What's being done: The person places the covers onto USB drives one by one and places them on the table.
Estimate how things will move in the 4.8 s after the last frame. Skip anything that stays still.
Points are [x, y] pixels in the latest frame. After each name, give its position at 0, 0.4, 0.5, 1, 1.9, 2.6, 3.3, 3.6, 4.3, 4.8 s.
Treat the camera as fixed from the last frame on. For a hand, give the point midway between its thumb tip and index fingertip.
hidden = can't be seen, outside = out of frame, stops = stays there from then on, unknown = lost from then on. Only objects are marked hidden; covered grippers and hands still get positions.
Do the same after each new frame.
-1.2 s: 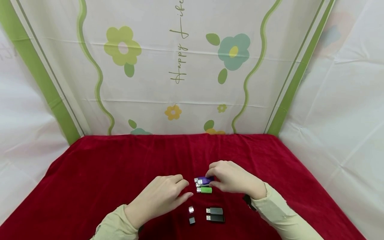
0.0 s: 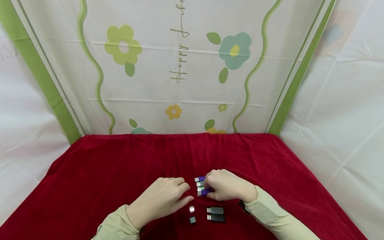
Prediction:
left hand: [186, 199] [186, 199] [186, 199] [187, 200] [185, 201] [184, 202] [184, 203] [184, 203] [184, 205] [182, 207]
right hand: [208, 196] [209, 198] [210, 198] [211, 197] [216, 200] [218, 214] [217, 214] [216, 216] [219, 211] [219, 207]

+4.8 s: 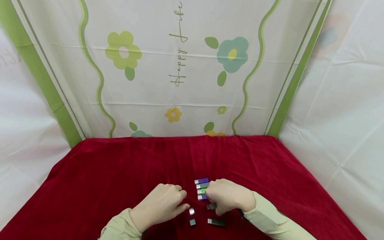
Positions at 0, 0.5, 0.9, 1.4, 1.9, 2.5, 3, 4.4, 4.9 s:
gray USB drive: [214, 207] [216, 188] [216, 185] [216, 185] [216, 185] [215, 185] [211, 184] hidden [198, 189]
clear USB cap: [191, 211] [191, 211] [193, 213] [193, 214] [190, 210] [187, 205] [184, 183] [186, 191] [187, 191]
left hand: [181, 208] [189, 213] [190, 215] [189, 219] [188, 218] [180, 207] [181, 188] [182, 194] [182, 194]
right hand: [219, 208] [219, 193] [218, 189] [218, 189] [219, 189] [218, 189] [214, 187] unknown

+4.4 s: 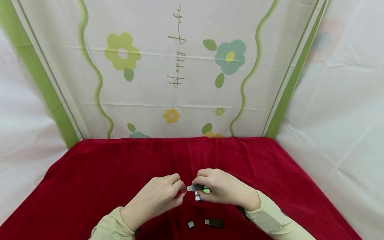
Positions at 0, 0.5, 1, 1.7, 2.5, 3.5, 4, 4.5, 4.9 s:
gray USB drive: hidden [195, 189] [194, 188] [193, 182] [192, 182] [198, 186] [202, 196] [201, 203] [201, 201]
clear USB cap: [184, 190] [184, 190] [185, 190] [186, 183] [185, 182] [192, 187] [197, 197] [196, 203] [196, 201]
left hand: [179, 194] [179, 193] [179, 193] [182, 187] [181, 185] [179, 192] [175, 195] [175, 197] [175, 198]

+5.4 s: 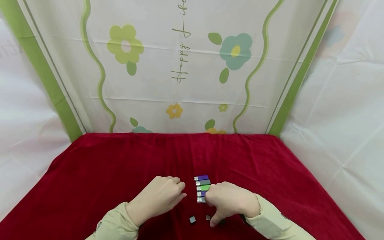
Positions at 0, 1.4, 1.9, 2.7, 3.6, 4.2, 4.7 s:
black USB drive: [217, 219] [214, 197] [216, 187] [218, 188] [215, 183] stops
black USB cap: [193, 220] [193, 220] [193, 221] [193, 222] [186, 178] [190, 181] [194, 185]
left hand: [179, 197] [180, 210] [192, 223] [188, 225] [187, 183] [191, 186] [194, 191]
right hand: [214, 221] [215, 202] [217, 191] [219, 192] [215, 187] stops

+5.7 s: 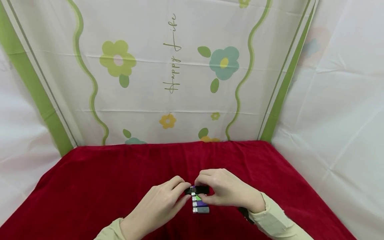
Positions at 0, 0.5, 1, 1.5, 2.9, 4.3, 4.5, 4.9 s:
black USB drive: [200, 190] [198, 190] [197, 190] [196, 187] [197, 192] [202, 208] [201, 210] [201, 214]
black USB cap: [187, 191] [188, 191] [188, 190] [188, 188] [188, 192] [195, 209] [195, 211] [195, 215]
left hand: [188, 196] [188, 196] [187, 195] [185, 194] [185, 200] [181, 202] stops
right hand: [199, 194] [198, 195] [196, 195] [196, 192] [194, 197] [206, 211] [207, 214] [207, 216]

